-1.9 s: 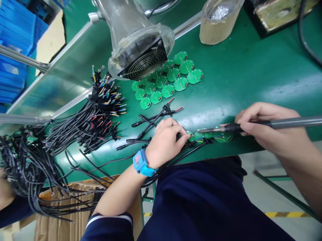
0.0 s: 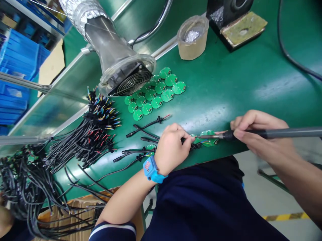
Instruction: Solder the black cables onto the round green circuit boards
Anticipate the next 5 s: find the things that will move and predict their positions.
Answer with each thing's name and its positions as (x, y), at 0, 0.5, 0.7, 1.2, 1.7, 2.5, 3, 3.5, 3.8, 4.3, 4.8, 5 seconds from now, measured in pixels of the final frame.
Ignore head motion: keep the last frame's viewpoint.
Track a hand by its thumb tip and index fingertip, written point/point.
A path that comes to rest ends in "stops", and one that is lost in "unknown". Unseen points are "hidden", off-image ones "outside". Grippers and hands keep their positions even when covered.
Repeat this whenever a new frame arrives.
soldering iron: (259, 134) (258, 135) (257, 135) (254, 136) (254, 133) (255, 137) (260, 141) (266, 133) (291, 134) (298, 139) (293, 139) (296, 138)
short black cable: (162, 143) (163, 144) (163, 144) (162, 144) (162, 144) (163, 142) (164, 142) (168, 139) stops
short black cable: (148, 125) (148, 125) (148, 125) (148, 125) (148, 125) (148, 125) (148, 125) (149, 124) (157, 136) (168, 140) stops
left hand: (193, 138)/(191, 143) (193, 136)/(191, 141) (193, 136)/(191, 140) (193, 136)/(191, 140) (193, 136)/(191, 140) (195, 138)/(193, 144) (195, 138)/(192, 144) (166, 117)/(164, 114) (187, 128)/(189, 122) (212, 138)/(212, 136) stops
right hand: (233, 134)/(241, 134) (232, 134)/(240, 134) (233, 134)/(241, 134) (232, 134)/(240, 134) (236, 132)/(244, 133) (234, 135)/(241, 134) (242, 139)/(249, 138) (258, 131)/(270, 132) (273, 131)/(288, 130) (267, 137)/(278, 135) (265, 138)/(276, 137) (274, 135)/(285, 137)

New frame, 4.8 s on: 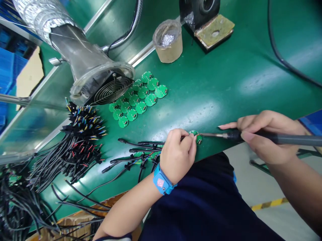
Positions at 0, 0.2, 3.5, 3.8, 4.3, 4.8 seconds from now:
soldering iron: (263, 137) (265, 136) (185, 107) (163, 98) (157, 93) (155, 94)
bunch of long black cables: hidden hidden (69, 144) (72, 140) (74, 136) (45, 140)
left hand: (195, 140)/(195, 139) (196, 140)/(195, 139) (75, 133)/(76, 129) (76, 135)/(77, 131) (75, 130)/(75, 126) (38, 131)/(39, 128)
right hand: (240, 137)/(249, 136) (247, 134)/(256, 136) (166, 106)/(159, 92) (150, 105)/(153, 93) (150, 109)/(151, 92) (153, 110)/(149, 95)

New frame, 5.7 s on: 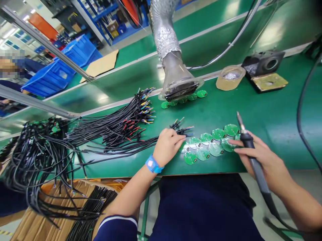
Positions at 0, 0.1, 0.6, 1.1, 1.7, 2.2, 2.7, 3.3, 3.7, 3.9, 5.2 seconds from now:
soldering iron: (253, 161) (252, 163) (244, 193) (237, 196) (232, 199) (227, 204) (232, 200) (226, 201) (227, 200) (230, 195) (249, 170)
long black cable: (128, 155) (131, 154) (140, 161) (142, 162) stops
left hand: (181, 141)/(182, 138) (190, 139)/(190, 135) (188, 162)/(190, 163) (190, 163)/(190, 168) (190, 163)/(189, 165) (190, 164)/(188, 165) (190, 163)/(189, 165) (190, 163)/(189, 165) (190, 162)/(189, 165) (190, 162)/(189, 165) (190, 160)/(186, 163)
right hand: (240, 155)/(236, 152) (237, 158)/(232, 156) (229, 183)/(222, 173) (222, 187)/(215, 180) (220, 190)/(212, 183) (217, 197)/(210, 188) (222, 193)/(215, 186) (213, 190)/(207, 181) (215, 190)/(209, 182) unknown

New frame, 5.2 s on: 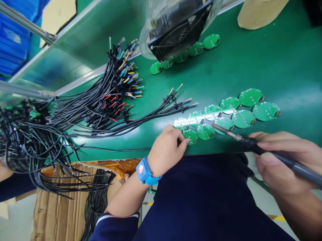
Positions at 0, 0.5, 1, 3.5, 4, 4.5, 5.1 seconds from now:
soldering iron: (272, 154) (290, 151) (274, 180) (258, 174) (296, 159) (309, 172) (300, 174)
long black cable: (136, 125) (138, 123) (139, 135) (137, 138) stops
long black cable: (138, 122) (138, 122) (138, 122) (138, 122) (137, 124) (149, 129) (155, 130)
left hand: (188, 140)/(183, 144) (195, 104)/(194, 104) (204, 140)/(203, 140) (202, 133)/(201, 138) (192, 112)/(190, 110) (211, 126)/(213, 124) (224, 133)/(220, 137)
right hand: (258, 154)/(262, 148) (266, 145)/(277, 139) (250, 171)/(252, 167) (238, 163)/(234, 156) (284, 157)/(290, 153) (287, 169)/(294, 164) (273, 166)/(277, 159)

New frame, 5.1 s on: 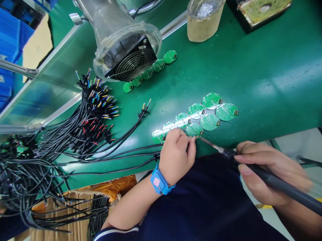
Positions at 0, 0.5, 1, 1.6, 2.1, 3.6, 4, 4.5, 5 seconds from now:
soldering iron: (259, 172) (255, 175) (261, 180) (249, 176) (260, 164) (277, 150) (290, 161) (283, 158) (276, 166)
long black cable: (116, 145) (116, 145) (116, 145) (116, 145) (116, 145) (112, 148) (131, 148) stops
left hand: (194, 141)/(193, 144) (195, 139)/(193, 143) (194, 139)/(192, 144) (193, 138)/(192, 144) (193, 137)/(192, 139) (153, 109)/(153, 106) (210, 132)/(211, 133) (211, 130)/(212, 132) (211, 129)/(211, 132)
right hand: (240, 165)/(238, 160) (235, 168)/(233, 162) (239, 171)/(234, 163) (229, 167)/(226, 160) (245, 159)/(245, 152) (269, 147)/(272, 144) (264, 156)/(271, 148) (260, 155)/(266, 148) (254, 157)/(249, 154)

